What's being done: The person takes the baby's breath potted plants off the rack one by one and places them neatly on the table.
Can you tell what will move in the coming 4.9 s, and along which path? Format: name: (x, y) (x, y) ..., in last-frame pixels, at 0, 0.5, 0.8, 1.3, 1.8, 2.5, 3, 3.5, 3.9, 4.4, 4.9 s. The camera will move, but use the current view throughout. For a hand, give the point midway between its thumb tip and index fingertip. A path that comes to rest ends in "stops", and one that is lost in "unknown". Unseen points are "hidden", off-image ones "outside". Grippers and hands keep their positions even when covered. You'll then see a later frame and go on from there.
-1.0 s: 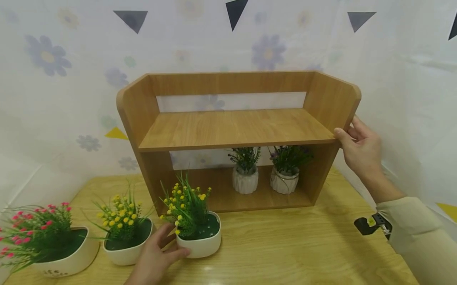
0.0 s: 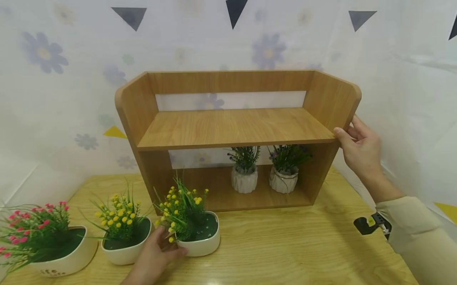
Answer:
left hand: (185, 237) (179, 238) (175, 242) (167, 251) (156, 245) (132, 201) (117, 162) (119, 127) (129, 114) (137, 113) (138, 119)

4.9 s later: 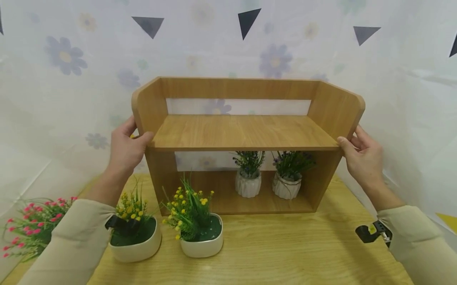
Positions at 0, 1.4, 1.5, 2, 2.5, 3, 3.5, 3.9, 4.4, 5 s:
right hand: (345, 130) (345, 138) (346, 144) (342, 164) (317, 183) (293, 192) (273, 192) (264, 188) (260, 185) (256, 176)

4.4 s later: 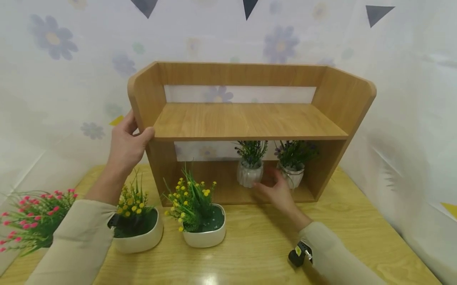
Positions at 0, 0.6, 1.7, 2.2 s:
right hand: (263, 176) (258, 167) (256, 165) (256, 164)

